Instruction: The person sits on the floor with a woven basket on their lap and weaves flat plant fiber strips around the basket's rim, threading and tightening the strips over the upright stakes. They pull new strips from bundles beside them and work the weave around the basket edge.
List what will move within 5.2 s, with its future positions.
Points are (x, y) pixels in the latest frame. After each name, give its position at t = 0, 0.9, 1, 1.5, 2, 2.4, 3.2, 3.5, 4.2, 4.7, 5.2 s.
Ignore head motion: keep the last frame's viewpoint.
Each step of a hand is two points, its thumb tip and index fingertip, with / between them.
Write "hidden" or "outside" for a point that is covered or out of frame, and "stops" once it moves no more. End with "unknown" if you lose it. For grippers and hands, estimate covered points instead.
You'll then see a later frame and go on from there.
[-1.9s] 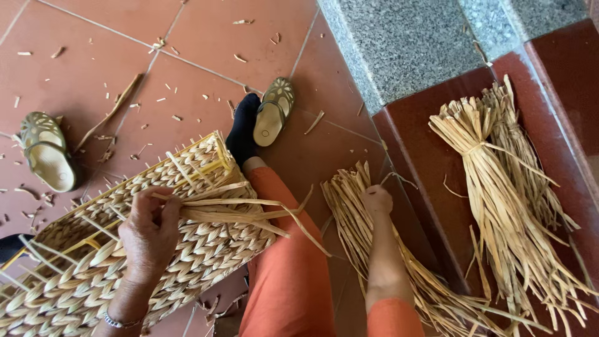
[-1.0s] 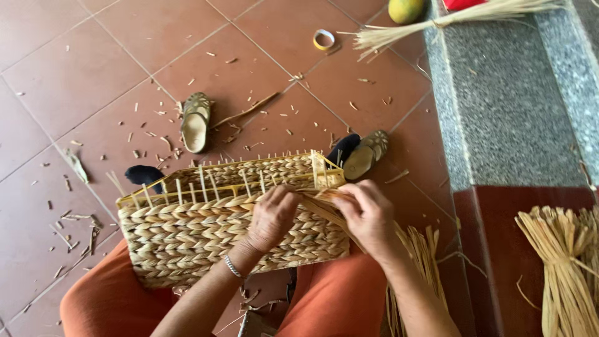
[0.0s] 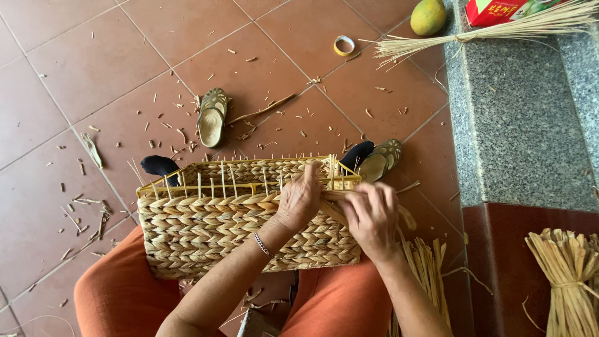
flat plant fiber strip: (365, 198) (411, 215) (413, 223) (412, 184) (384, 189) (371, 206) (367, 213) (369, 212) (419, 205) (365, 208) (402, 186)
left hand: (316, 182)/(315, 165) (325, 205)/(336, 178) (322, 206)/(335, 180) (334, 216)/(332, 193) (327, 201)/(330, 196) (326, 200)/(325, 194) (340, 189)/(336, 192) (333, 192)/(346, 185) (346, 206)/(354, 186) (334, 205)/(349, 185) (339, 198)/(350, 182)
right hand: (342, 199)/(351, 195) (360, 203)/(361, 198) (363, 207)/(367, 205) (341, 183)/(343, 186) (354, 195)/(355, 187) (342, 196)/(355, 195) (365, 224)/(370, 224) (359, 225)/(368, 216) (360, 193)/(363, 197) (358, 213)/(360, 209) (366, 191)/(364, 189)

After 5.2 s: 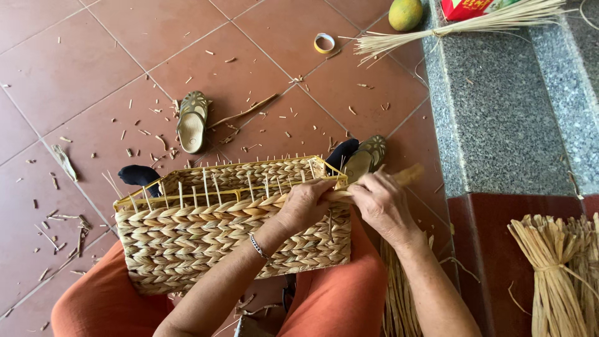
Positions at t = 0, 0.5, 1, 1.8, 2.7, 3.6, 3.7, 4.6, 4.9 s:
flat plant fiber strip: (388, 183) (401, 187) (366, 204) (357, 200) (388, 158) (373, 155) (375, 153) (380, 126) (347, 109)
left hand: (326, 198)/(336, 182) (331, 197)/(335, 192) (339, 187)/(337, 181) (331, 183)/(330, 165) (341, 184)/(340, 180) (331, 208)/(331, 183) (335, 208)/(337, 184) (334, 202)/(332, 198) (340, 180)/(324, 156)
right hand: (353, 190)/(351, 188) (346, 193)/(349, 195) (355, 186)/(352, 180) (359, 189)/(367, 182) (382, 186)/(385, 186) (352, 184)/(353, 177) (353, 184)/(353, 178) (343, 183)/(352, 179) (345, 180)/(355, 176)

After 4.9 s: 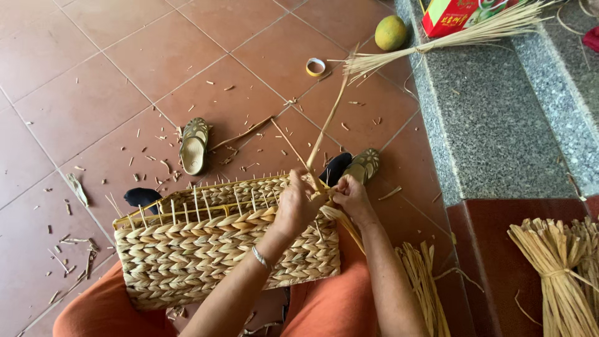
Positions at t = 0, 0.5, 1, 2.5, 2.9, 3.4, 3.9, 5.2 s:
woven rectangular basket: (226, 243) (226, 242) (226, 242) (239, 235) (227, 238) (221, 243) (222, 241) (245, 215)
flat plant fiber strip: (326, 126) (380, 195) (387, 186) (348, 184) (390, 205) (363, 199) (353, 186) (280, 181)
left hand: (321, 191)/(305, 170) (324, 198)/(325, 194) (321, 197)/(319, 190) (135, 250)/(121, 243) (129, 254)/(120, 246) (315, 215)/(323, 204) (324, 194)/(324, 187) (171, 179)/(179, 193)
right hand: (331, 193)/(340, 188) (338, 191)/(344, 193) (335, 195)/(331, 190) (362, 180)/(356, 195) (412, 194)/(402, 198) (351, 226)/(352, 221) (348, 184)/(346, 185) (350, 188)/(357, 187)

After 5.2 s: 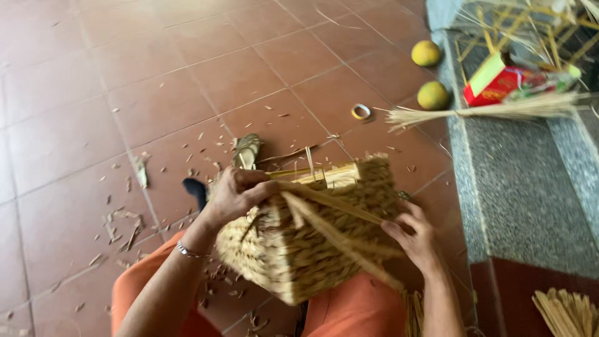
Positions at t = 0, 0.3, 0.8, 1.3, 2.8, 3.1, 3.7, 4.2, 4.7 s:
woven rectangular basket: (304, 225) (289, 257) (275, 268) (268, 266) (266, 263) (267, 260) (261, 266) (256, 273) (250, 280)
flat plant fiber strip: (337, 204) (295, 259) (280, 272) (246, 266) (267, 277) (245, 269) (260, 276) (264, 286) (260, 295)
left hand: (273, 184)/(272, 195) (214, 240)/(216, 248) (207, 252)/(210, 249) (208, 259)/(215, 237) (238, 245)/(236, 232) (238, 240)/(237, 235) (201, 274)/(221, 270) (222, 280)/(231, 260) (232, 258)/(230, 251)
right hand: (387, 224)/(392, 225) (364, 272)/(377, 276) (350, 289)/(367, 277) (267, 264)/(272, 263) (191, 333)/(217, 300) (242, 287)/(240, 279) (269, 272)/(272, 264) (258, 261)/(261, 251) (212, 258)/(206, 256)

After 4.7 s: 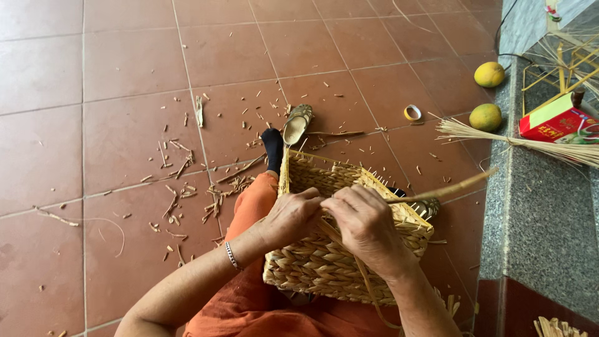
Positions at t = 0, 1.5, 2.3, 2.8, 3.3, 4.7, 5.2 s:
woven rectangular basket: (344, 232) (345, 225) (346, 217) (348, 211) stops
flat plant fiber strip: (351, 245) (348, 245) (336, 231) (336, 224) (334, 228) (333, 239) (373, 242)
left hand: (322, 213)/(322, 207) (327, 212)/(334, 195) (318, 193)/(324, 199) (320, 208)/(325, 214) (327, 195)/(339, 193) (329, 203)/(341, 201) (328, 207)/(342, 213)
right hand: (327, 207)/(325, 204) (363, 242)/(377, 237) (331, 243)/(340, 218) (334, 236)/(337, 214) (336, 240)/(337, 216) (331, 228)/(337, 217) (339, 223)/(341, 213)

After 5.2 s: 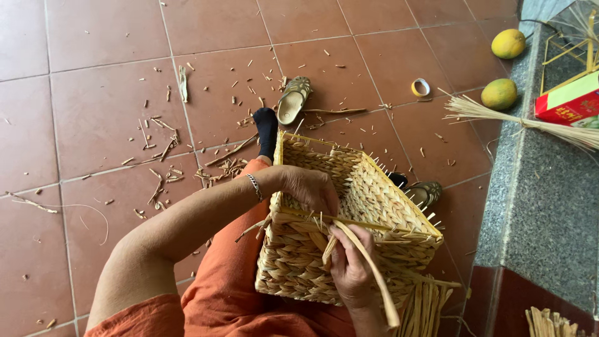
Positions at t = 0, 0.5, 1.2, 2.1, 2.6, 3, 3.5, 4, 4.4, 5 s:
woven rectangular basket: (344, 222) (345, 226) (345, 224) (347, 227) (345, 228) (352, 234) (349, 233) (347, 230) (348, 231) (346, 223)
flat plant fiber strip: (367, 257) (311, 188) (358, 201) (356, 236) (366, 235) (347, 295) (248, 201) (182, 191) (182, 191) (256, 280)
left hand: (321, 216)/(335, 222) (304, 145)/(299, 140) (339, 217)/(336, 215) (358, 176)/(360, 159) (320, 226)/(321, 211) (328, 269)/(350, 247) (283, 207)/(297, 228) (280, 206)/(293, 231) (283, 210)/(294, 232) (274, 215)/(295, 202)
right hand: (331, 238)/(334, 227) (326, 246)/(331, 236) (334, 244)/(336, 246) (361, 246)/(368, 246) (379, 245)/(394, 255) outside (346, 252)/(357, 235) (356, 246)/(356, 235) (360, 249)/(359, 240) (359, 216)/(373, 217)

